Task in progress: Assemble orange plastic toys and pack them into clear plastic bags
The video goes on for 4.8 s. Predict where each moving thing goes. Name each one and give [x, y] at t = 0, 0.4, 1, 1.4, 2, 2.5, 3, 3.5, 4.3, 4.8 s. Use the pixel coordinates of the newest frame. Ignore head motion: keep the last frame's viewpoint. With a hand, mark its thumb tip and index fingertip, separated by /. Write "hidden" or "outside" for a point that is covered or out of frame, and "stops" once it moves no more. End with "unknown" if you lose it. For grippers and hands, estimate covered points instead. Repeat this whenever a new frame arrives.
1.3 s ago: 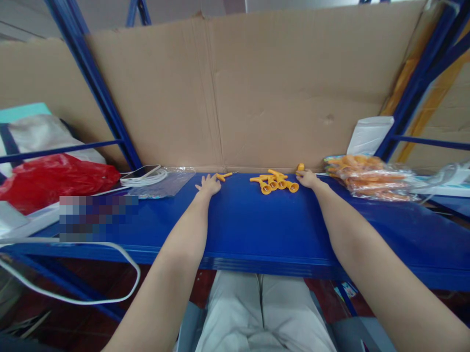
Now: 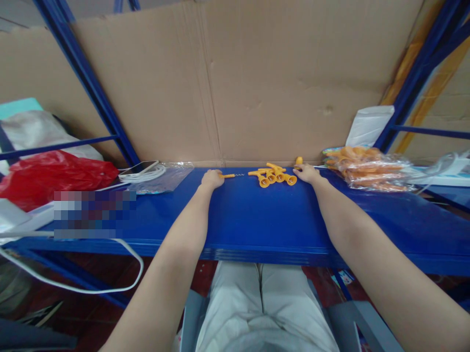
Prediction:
orange T-handle with metal screw: [228, 176] [234, 177] [237, 173] [239, 172] [241, 172] [242, 171] [252, 169] [253, 176] stops
orange plastic sleeve: [299, 162] [302, 160] [286, 158] [266, 166] [260, 168] [259, 169] [273, 168] [277, 172] stops
left hand: [222, 178]/[221, 173] [228, 180]/[228, 179] [232, 178]/[233, 175] [234, 176]/[235, 172] [239, 175]/[241, 172] [242, 175]/[243, 171] [252, 171]/[250, 160] [257, 181]/[252, 177] stops
right hand: [293, 169]/[293, 167] [301, 165]/[302, 156] [288, 164]/[284, 156] [273, 168]/[264, 164] [264, 171]/[257, 168] [263, 170]/[255, 167] [276, 173]/[267, 165] [279, 176]/[271, 163] [277, 166]/[280, 172] [281, 172]/[279, 171]

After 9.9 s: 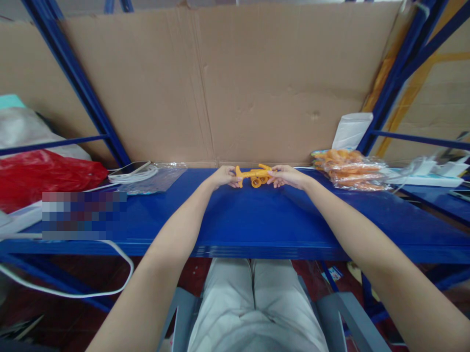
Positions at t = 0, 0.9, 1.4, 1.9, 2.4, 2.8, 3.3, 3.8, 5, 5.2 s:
right hand: [266, 172]/[265, 173] [266, 165]/[262, 175] [267, 163]/[266, 181] [265, 169]/[261, 176] [266, 169]/[263, 177] [265, 167]/[263, 176] [266, 173]/[264, 174] [264, 170]/[265, 179] [263, 174]/[263, 172] [262, 174]/[263, 176]

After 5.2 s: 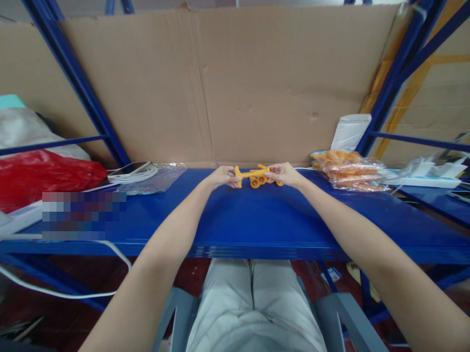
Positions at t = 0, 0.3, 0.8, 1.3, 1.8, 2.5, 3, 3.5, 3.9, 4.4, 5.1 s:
orange T-handle with metal screw: [240, 176] [241, 176] [243, 176] [248, 174] [248, 174] [251, 172] [246, 172] [249, 172] [250, 171] [251, 173] [285, 165]
orange plastic sleeve: [264, 172] [264, 173] [266, 175] [267, 175] [268, 175] [269, 177] [267, 174] [268, 175] [269, 175] [270, 176] [293, 169]
left hand: [243, 180]/[240, 177] [245, 180]/[240, 176] [247, 181]/[242, 178] [252, 180]/[248, 176] [253, 180]/[250, 175] [255, 179]/[252, 174] [252, 175]/[247, 173] [255, 178]/[249, 175] [254, 176]/[250, 173] [245, 178]/[244, 175] [202, 180]/[184, 171]
right hand: [261, 174]/[262, 177] [262, 171]/[264, 175] [266, 178]/[264, 172] [269, 177]/[272, 175] [268, 178]/[269, 176] [271, 182]/[270, 184] [268, 178]/[268, 173] [269, 179]/[272, 177] [268, 180]/[271, 179] [269, 180]/[270, 177] [291, 175]/[295, 171]

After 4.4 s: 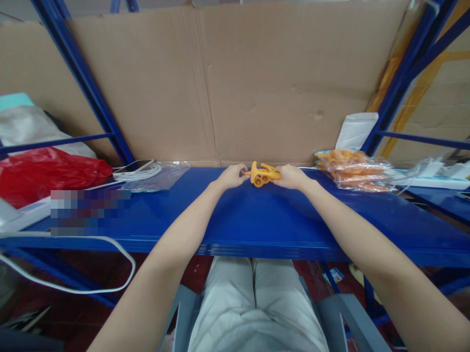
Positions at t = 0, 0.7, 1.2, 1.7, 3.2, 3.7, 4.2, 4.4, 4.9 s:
orange T-handle with metal screw: [254, 172] [289, 164] [289, 172] [287, 172] [301, 172] stops
orange plastic sleeve: [274, 175] [297, 169] [296, 182] [295, 181] [313, 178] stops
clear plastic bag with green header: [162, 177] [162, 177] [159, 178] [182, 177] [217, 177] [233, 177] [228, 177] stops
assembled orange corkscrew toy: [258, 182] [258, 182] [258, 182] [258, 182] [269, 175] [272, 176] [274, 178] [273, 177] [269, 158]
bunch of orange corkscrew toys: [268, 177] [268, 177] [268, 177] [268, 177] [279, 170] [279, 169] [285, 171] stops
left hand: [248, 176]/[247, 174] [205, 179]/[188, 169] [196, 178]/[180, 174] [214, 179]/[212, 177] [226, 185]/[237, 177] [229, 184]/[232, 187] [244, 180]/[240, 175] [252, 186]/[244, 182] [252, 186]/[249, 186]
right hand: [273, 179]/[273, 176] [295, 174]/[299, 171] [293, 176]/[296, 175] [290, 176]/[291, 176] [274, 185]/[272, 184] [276, 182]/[276, 183] [279, 186]/[276, 180] [279, 183]/[283, 184] [273, 161]/[275, 157]

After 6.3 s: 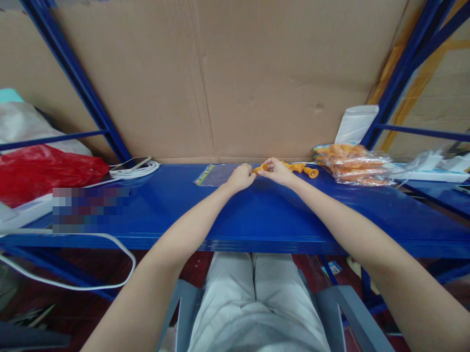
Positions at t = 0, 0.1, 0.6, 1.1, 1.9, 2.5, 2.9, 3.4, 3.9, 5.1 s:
clear plastic bag with green header: [224, 175] [224, 175] [224, 174] [224, 178] [235, 176] [233, 174] [236, 175] stops
assembled orange corkscrew toy: [261, 169] [262, 169] [261, 173] [261, 171] [245, 177] [237, 177] stops
right hand: [257, 172]/[260, 166] [256, 173]/[260, 167] [255, 178]/[258, 172] [258, 177]/[259, 169] [252, 181]/[253, 176] [242, 181]/[244, 180] [245, 179]/[246, 179] [248, 181]/[248, 182] [243, 182]/[246, 178] [242, 186]/[234, 180]

